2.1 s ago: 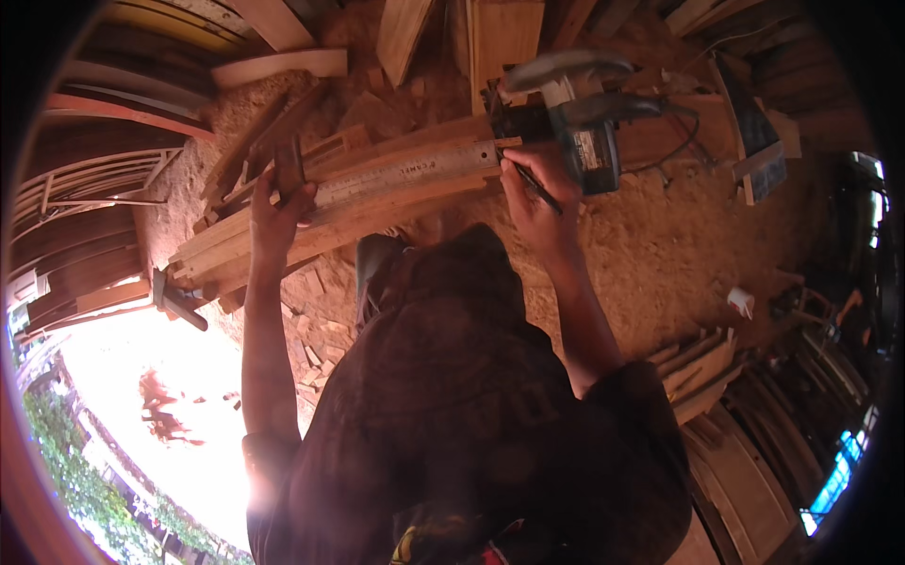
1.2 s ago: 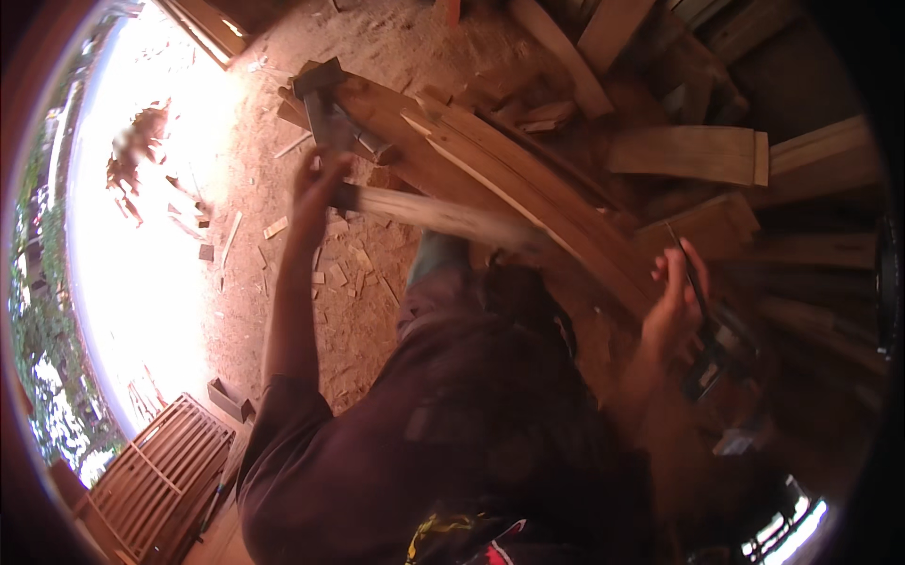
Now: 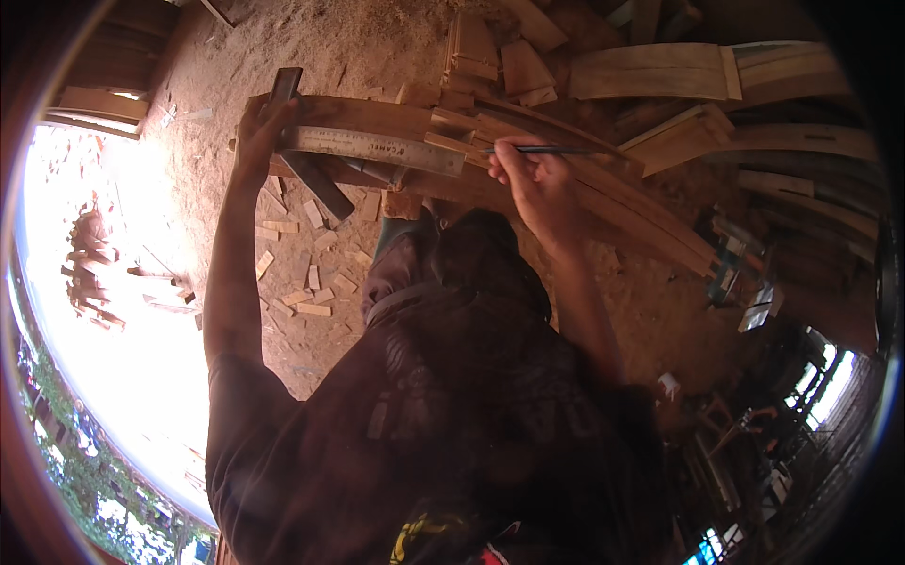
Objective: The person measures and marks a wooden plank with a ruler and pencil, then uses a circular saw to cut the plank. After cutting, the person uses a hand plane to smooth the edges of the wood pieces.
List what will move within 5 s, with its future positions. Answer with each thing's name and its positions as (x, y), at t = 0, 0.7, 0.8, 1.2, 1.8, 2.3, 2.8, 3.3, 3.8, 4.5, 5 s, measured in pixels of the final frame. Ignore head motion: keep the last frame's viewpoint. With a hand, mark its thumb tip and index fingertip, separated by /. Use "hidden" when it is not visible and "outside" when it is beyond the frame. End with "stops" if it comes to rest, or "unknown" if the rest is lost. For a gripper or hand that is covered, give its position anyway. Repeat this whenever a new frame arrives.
metal try square ruler: (356, 144) (358, 140) (358, 140) (359, 140) (362, 218) (594, 286) (669, 357) (719, 321) (735, 283) (733, 308) (733, 308)
dark pencil: (540, 150) (512, 139) (512, 138) (513, 137) (570, 257) (595, 328) (636, 376) (695, 342) (713, 299) hidden hidden
left hand: (292, 102)/(283, 95) (297, 92)/(286, 88) (297, 91)/(287, 87) (296, 92)/(286, 88) (289, 166)/(281, 145) (598, 238)/(594, 213) (648, 283)/(644, 269) (678, 296)/(677, 284) (694, 303)/(690, 289) (698, 308)/(694, 297) (665, 271)/(660, 250)
right hand: (502, 145)/(495, 147) (468, 142)/(468, 144) (468, 142)/(468, 143) (469, 140)/(468, 142) (492, 200)/(490, 186) (586, 326)/(603, 306) (645, 363)/(644, 365) (701, 330)/(697, 332) (719, 288)/(721, 292) (740, 266)/(743, 252) (744, 268)/(747, 251)

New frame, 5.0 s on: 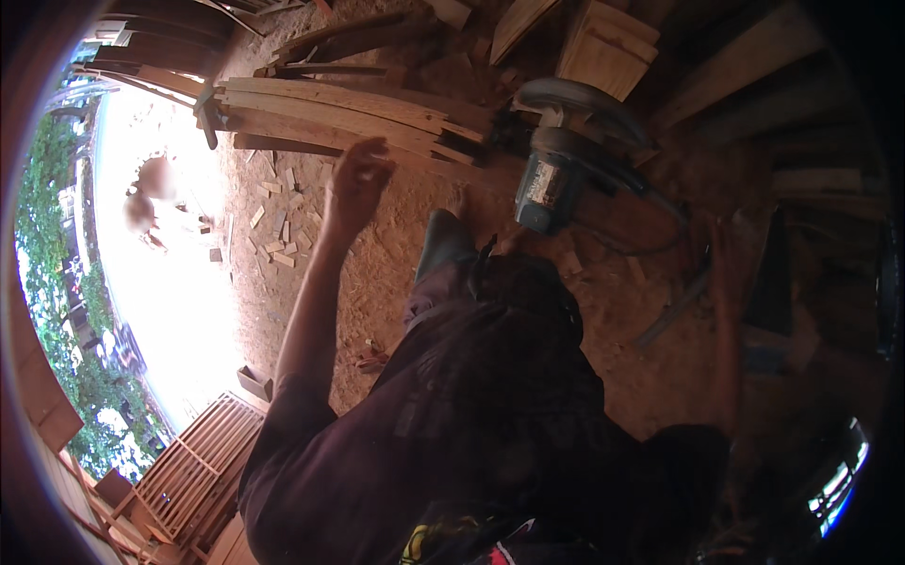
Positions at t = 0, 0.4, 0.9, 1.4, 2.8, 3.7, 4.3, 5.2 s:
black cutting guide board with wooden strip: (771, 290) (771, 290) (771, 290) (771, 290) (771, 290) (497, 147) (419, 80) (425, 72)
bundle of notched wooden planks: (339, 116) (348, 117) (342, 113) (341, 111) (346, 109) (290, 135) stops
left hand: (392, 166)/(381, 141) (358, 134)/(361, 79) (367, 138)/(365, 92) (364, 138)/(371, 82) (353, 131)/(352, 84) (312, 70)/(334, 59) (310, 79)/(319, 61) (316, 80)/(321, 60)
right hand: (718, 245)/(721, 215) (572, 199)/(585, 185) (433, 158)/(457, 141) (437, 163)/(459, 148) (729, 332)/(721, 316) (493, 271)/(477, 272) (370, 153)/(368, 163) (377, 145)/(371, 161)

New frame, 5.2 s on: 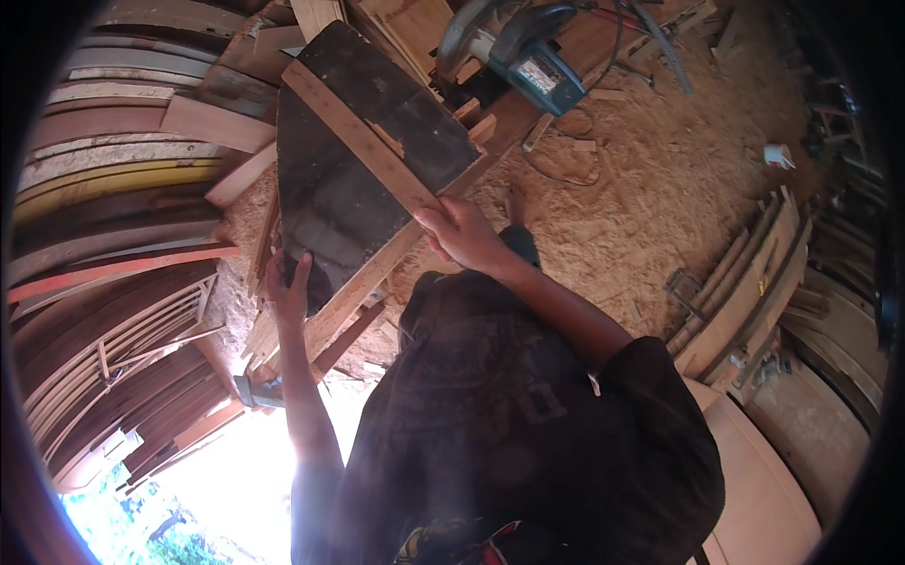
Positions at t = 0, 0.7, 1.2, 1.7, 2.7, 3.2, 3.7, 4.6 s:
teal circular saw: (523, 56) (523, 56) (523, 56) (521, 59) (530, 221) (450, 248) (417, 228) (358, 183)
left hand: (304, 259)/(286, 248) (314, 244)/(282, 250) (312, 245)/(280, 254) (319, 249)/(286, 260) (317, 222)/(285, 236) (321, 219)/(291, 236) stops
right hand: (418, 211)/(428, 229) (420, 214)/(427, 228) (426, 217)/(434, 228) (551, 46)/(530, 23) (558, 222)/(558, 189) (481, 255)/(482, 223) (458, 226)/(468, 206) (388, 164)/(410, 142)

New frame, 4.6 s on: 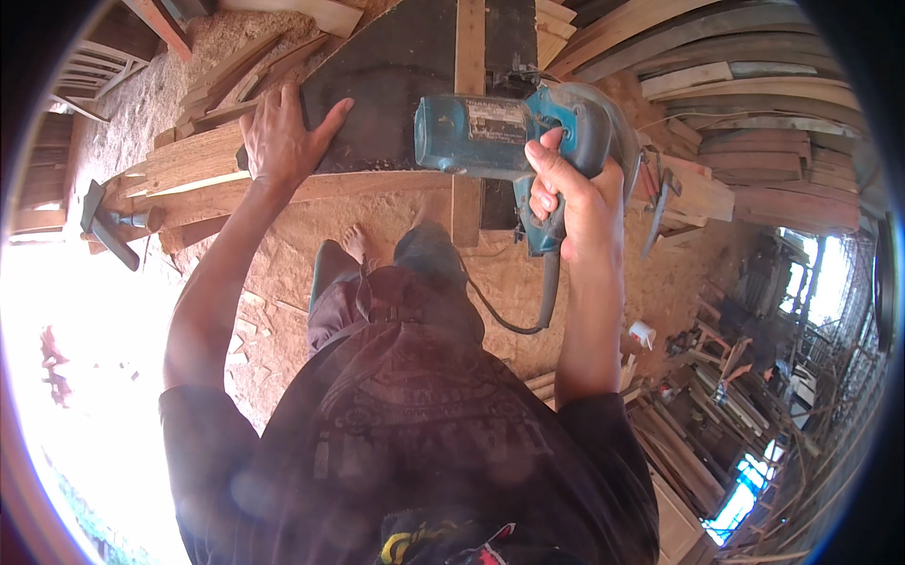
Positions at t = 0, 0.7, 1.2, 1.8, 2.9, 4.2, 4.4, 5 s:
teal circular saw: (534, 141) (535, 18) (634, 99) (614, 157) (625, 188) stops
black cutting guide board with wooden strip: (417, 88) (421, 100) (421, 95) (402, 105) (435, 96) (693, 117) (688, 122) (666, 160)
bundle of notched wooden planks: (201, 161) (201, 161) (201, 161) (201, 161) (201, 161) (262, 216) (269, 200) (300, 170)
left hand: (346, 106)/(293, 90) (342, 107)/(290, 89) (324, 116)/(271, 100) (302, 122)/(259, 107) (361, 121)/(310, 80) (277, 223)/(226, 240) (277, 168)/(226, 200) (298, 115)/(208, 139)
right hand: (532, 144)/(549, 147) (530, 1)/(537, 6) (635, 110)/(632, 95) (632, 180)/(624, 157) (473, 187)/(467, 198) (676, 212)/(666, 207) (672, 209)/(661, 204) (637, 224)/(630, 220)

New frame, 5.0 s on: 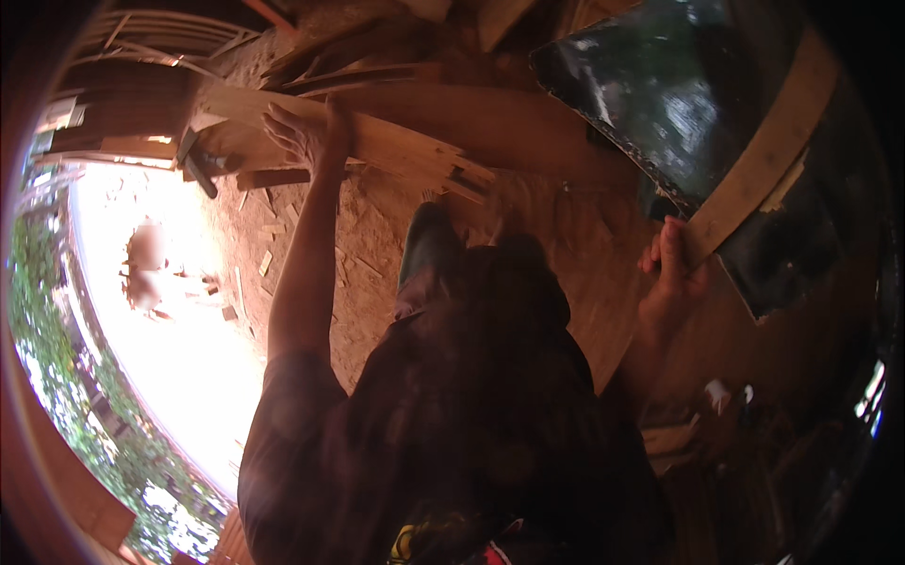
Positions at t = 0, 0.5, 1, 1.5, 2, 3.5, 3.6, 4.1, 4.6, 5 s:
black cutting guide board with wooden strip: (714, 141) (669, 161) (719, 214) (743, 235) (738, 279) (411, 49) stops
bundle of notched wooden planks: (346, 138) (349, 139) (359, 100) (360, 90) (395, 100) (230, 134) stops
left hand: (340, 92)/(269, 109) (343, 162)/(342, 101) (371, 131)/(354, 80) (456, 120)/(498, 82) (454, 111)/(501, 77) (296, 96)/(293, 93) (294, 96)/(294, 95) stops
right hand: (672, 224)/(667, 219) (598, 228)/(597, 226) (616, 242)/(615, 242) (662, 269)/(661, 264) (656, 305)/(651, 300) (420, 119)/(409, 142) (418, 120)/(407, 144) stops

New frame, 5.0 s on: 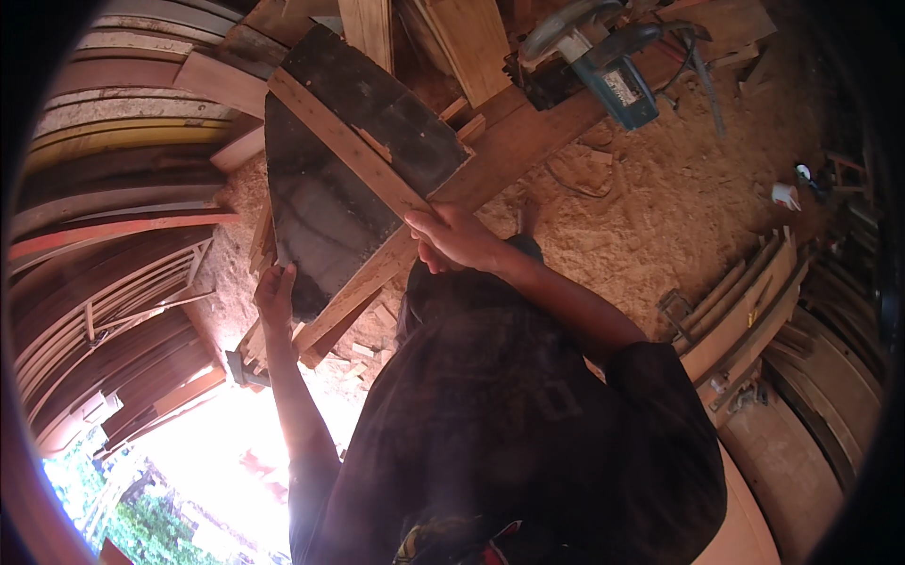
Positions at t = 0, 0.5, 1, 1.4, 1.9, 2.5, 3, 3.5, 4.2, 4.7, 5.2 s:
teal circular saw: (601, 65) (601, 65) (601, 65) (619, 63) (517, 226) (443, 246) (409, 217) (381, 194) (335, 129) (338, 53) (577, 59)
black cutting guide board with wooden strip: (348, 161) (356, 154) (363, 171) (364, 164) (366, 158) (361, 174) (351, 176) (354, 182) (359, 189) (362, 172) (370, 168)
left hand: (288, 268)/(288, 267) (301, 238)/(277, 248) (299, 243)/(278, 255) (303, 232)/(284, 248) (304, 217)/(280, 233) (312, 214)/(289, 234) (314, 216)/(288, 233) (314, 215)/(288, 233) (315, 217)/(284, 233) (307, 218)/(281, 237) (303, 230)/(283, 246)
right hand: (409, 213)/(417, 235) (518, 151)/(523, 138) (638, 70)/(615, 48) (643, 68)/(637, 55) (534, 222)/(540, 207) (460, 241)/(480, 231) (419, 204)/(441, 191) (376, 175)/(403, 166) (301, 107)/(323, 91) (309, 21)/(327, 6) (601, 72)/(587, 49)

